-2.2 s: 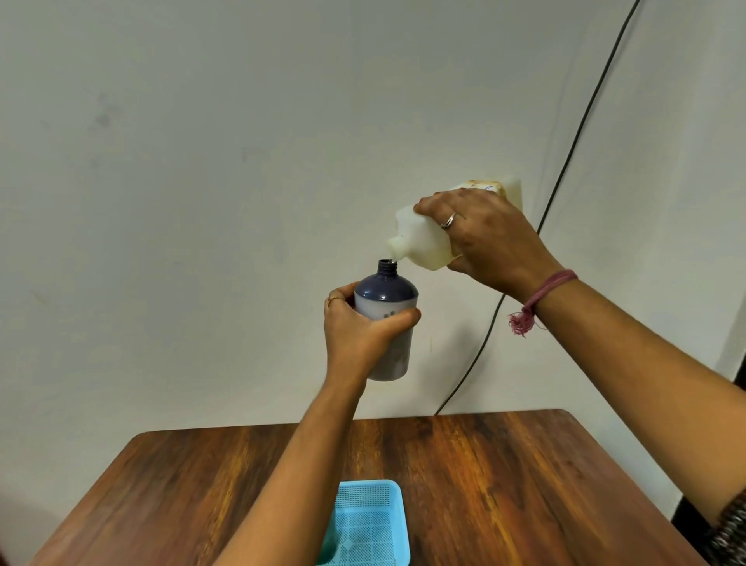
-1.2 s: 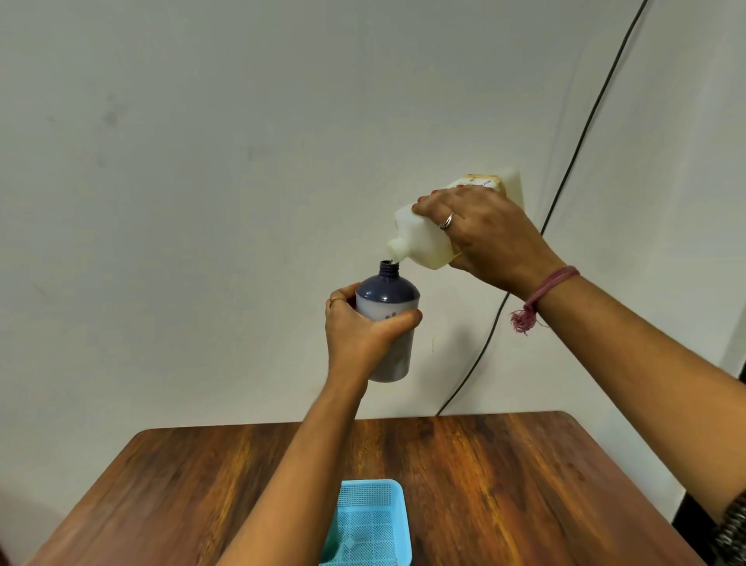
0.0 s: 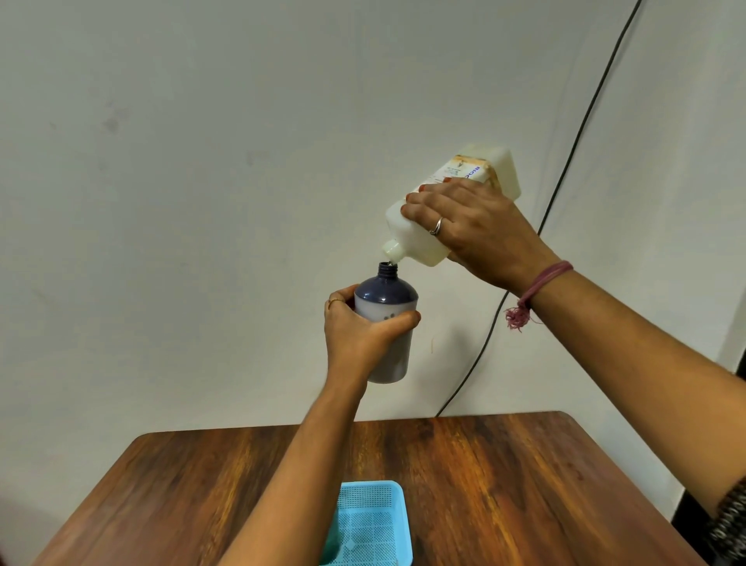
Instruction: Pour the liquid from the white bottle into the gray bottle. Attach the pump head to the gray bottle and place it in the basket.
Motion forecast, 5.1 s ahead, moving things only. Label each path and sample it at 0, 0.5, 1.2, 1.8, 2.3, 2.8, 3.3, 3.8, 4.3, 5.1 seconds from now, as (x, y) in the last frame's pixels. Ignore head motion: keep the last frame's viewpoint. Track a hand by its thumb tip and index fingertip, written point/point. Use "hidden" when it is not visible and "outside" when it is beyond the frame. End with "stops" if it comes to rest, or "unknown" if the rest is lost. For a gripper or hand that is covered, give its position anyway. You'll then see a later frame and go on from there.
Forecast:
white rectangular bottle: (449, 207) (448, 200) (445, 195) (433, 218) (394, 243) (363, 269) (326, 309) (362, 425) outside outside
gray bottle with navy top: (386, 324) (388, 325) (386, 325) (365, 327) (316, 340) (270, 362) (254, 385) (260, 492) outside outside
left hand: (420, 316)/(366, 285) (420, 317)/(367, 287) (418, 315)/(365, 284) (399, 319)/(347, 285) (347, 332)/(301, 295) (296, 357)/(263, 314) (283, 385)/(242, 341) (284, 505)/(254, 442) outside outside
right hand: (447, 232)/(414, 205) (442, 214)/(408, 203) (443, 221)/(405, 199) (431, 243)/(403, 205) (383, 272)/(368, 222) (347, 301)/(334, 245) (308, 344)/(319, 281) (325, 442)/(372, 398) outside outside

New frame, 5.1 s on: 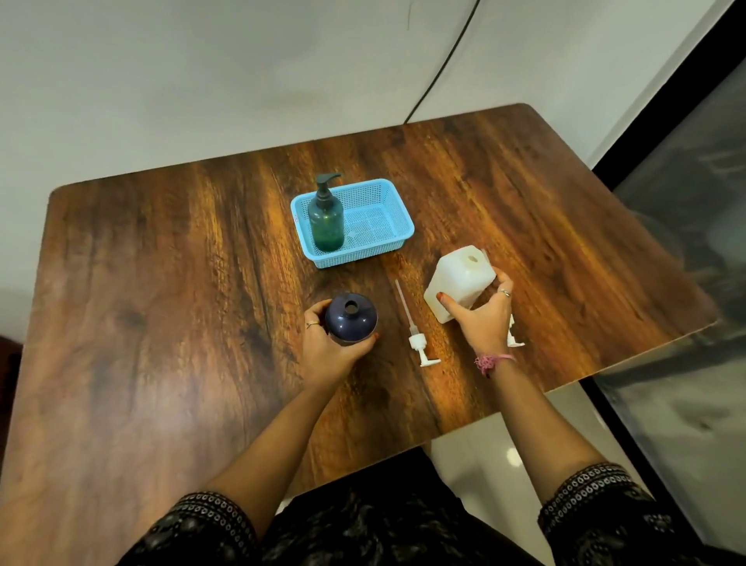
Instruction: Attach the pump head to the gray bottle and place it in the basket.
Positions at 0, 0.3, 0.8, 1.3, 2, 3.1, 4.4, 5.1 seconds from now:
white rectangular bottle: (459, 282) (456, 266) stops
gray bottle with navy top: (351, 320) (351, 321) (351, 321) (350, 282) (389, 105) outside outside outside
small white pump head: (417, 341) (417, 341) (414, 342) (419, 275) outside outside outside outside
left hand: (379, 340)/(334, 302) (378, 346)/(325, 299) (376, 344)/(335, 301) (376, 306)/(337, 264) (421, 121)/(364, 73) outside outside outside
right hand: (442, 295)/(491, 268) (450, 339)/(462, 324) (424, 348)/(397, 337) (429, 282)/(408, 271) outside outside outside outside

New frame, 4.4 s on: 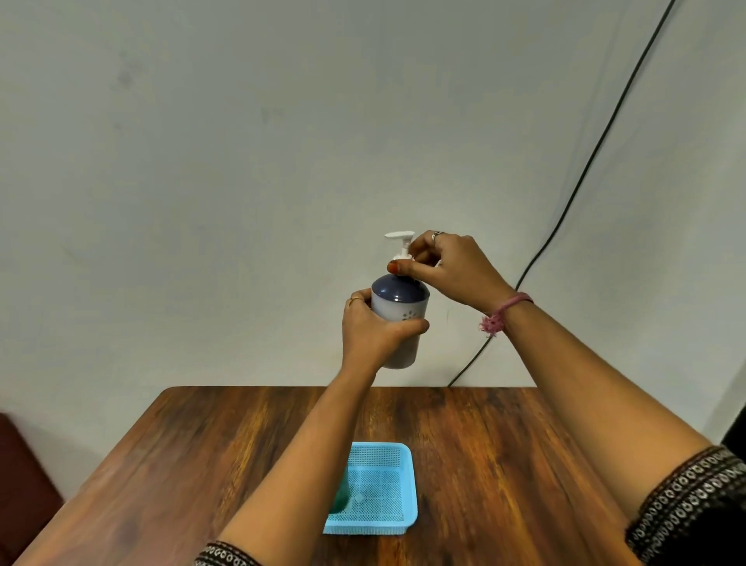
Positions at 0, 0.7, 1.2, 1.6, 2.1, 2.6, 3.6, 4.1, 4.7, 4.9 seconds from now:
gray bottle with navy top: (400, 320) (407, 320) (407, 318) (408, 318) (408, 320) (407, 319) (410, 325) (406, 329) (403, 336) (399, 350)
small white pump head: (403, 257) (411, 260) (410, 258) (413, 259) (411, 261) (411, 263) (413, 268) (410, 271) (405, 284) (400, 301)
left hand: (428, 320)/(383, 291) (434, 321)/(389, 290) (434, 320)/(389, 289) (437, 319)/(391, 289) (435, 321)/(389, 291) (435, 322)/(389, 290) (440, 328)/(394, 297) (437, 332)/(388, 299) (418, 340)/(380, 310) (415, 357)/(377, 323)
right hand: (391, 265)/(405, 254) (407, 265)/(406, 250) (402, 273)/(404, 249) (400, 272)/(410, 254) (396, 273)/(407, 251) (408, 273)/(404, 255) (401, 281)/(408, 262) (394, 282)/(407, 265) (381, 336)/(420, 297) (375, 348)/(413, 315)

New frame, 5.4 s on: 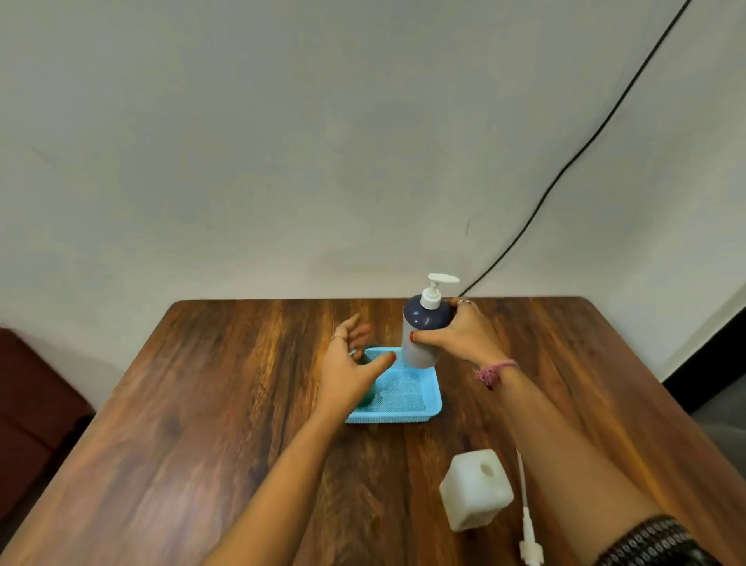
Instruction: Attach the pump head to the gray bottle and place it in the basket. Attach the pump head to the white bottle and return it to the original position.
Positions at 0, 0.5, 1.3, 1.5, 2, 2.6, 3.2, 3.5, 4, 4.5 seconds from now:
white rectangular bottle: (476, 490) (476, 490) (476, 490) (476, 490) (476, 490) (484, 476) (442, 365) (440, 322) (428, 296) (440, 274)
gray bottle with navy top: (424, 331) (410, 368) (411, 381) stops
small white pump head: (431, 296) (414, 345) (415, 357) stops
white pump head with cream collar: (530, 550) (530, 550) (530, 550) (530, 550) (530, 550) (524, 539) (505, 322) (533, 177) (546, 19) (491, 94)
left hand: (395, 356)/(361, 314) (349, 412)/(341, 390) (366, 423)/(360, 401) (400, 437)/(386, 408) (494, 523)/(448, 435) (489, 500)/(456, 443) (450, 365)/(407, 321) (449, 312)/(407, 266) (442, 285)/(402, 238) (454, 261)/(412, 213)
right hand: (410, 335)/(434, 307) (397, 380)/(420, 351) (430, 384)/(437, 361) (473, 397)/(461, 376) (556, 538)/(523, 521) (533, 536)/(504, 523) (509, 334)/(494, 304) (519, 198)/(512, 166) (523, 48)/(513, 33) (480, 119)/(473, 86)

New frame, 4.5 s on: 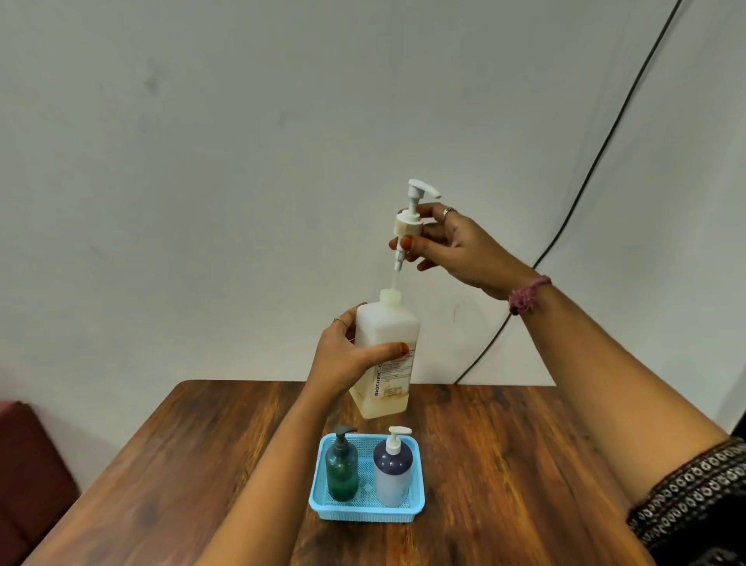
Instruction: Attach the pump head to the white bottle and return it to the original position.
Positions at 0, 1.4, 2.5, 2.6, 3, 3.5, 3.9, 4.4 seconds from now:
white rectangular bottle: (384, 357) (401, 338) (406, 338) (407, 338) (410, 341) (409, 343) (411, 348) (414, 351)
white pump head with cream collar: (408, 225) (412, 268) (413, 272) (416, 272) (421, 275) (417, 277) (420, 283) (423, 288)
left hand: (402, 346)/(373, 306) (421, 324)/(390, 283) (424, 325)/(394, 287) (427, 325)/(396, 288) (430, 327)/(402, 293) (430, 328)/(399, 293) (431, 334)/(404, 297) (433, 339)/(408, 304)
right hand: (404, 241)/(403, 218) (403, 281)/(405, 261) (409, 282)/(402, 260) (402, 283)/(404, 261) (398, 284)/(408, 267) (405, 287)/(415, 271) (414, 288)/(406, 274) (390, 287)/(425, 278)

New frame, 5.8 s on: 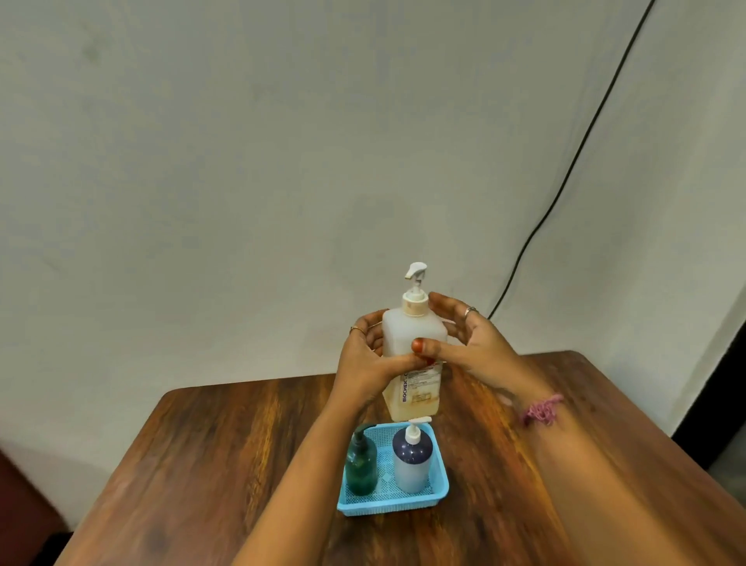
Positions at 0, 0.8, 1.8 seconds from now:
white rectangular bottle: (414, 362) (569, 379) (594, 374)
white pump head with cream collar: (415, 301) (577, 338) (591, 352)
left hand: (424, 358)/(391, 314) (582, 375)/(534, 342) (598, 377)/(567, 355)
right hand: (416, 345)/(426, 295) (588, 377)/(579, 343) (602, 377)/(597, 353)

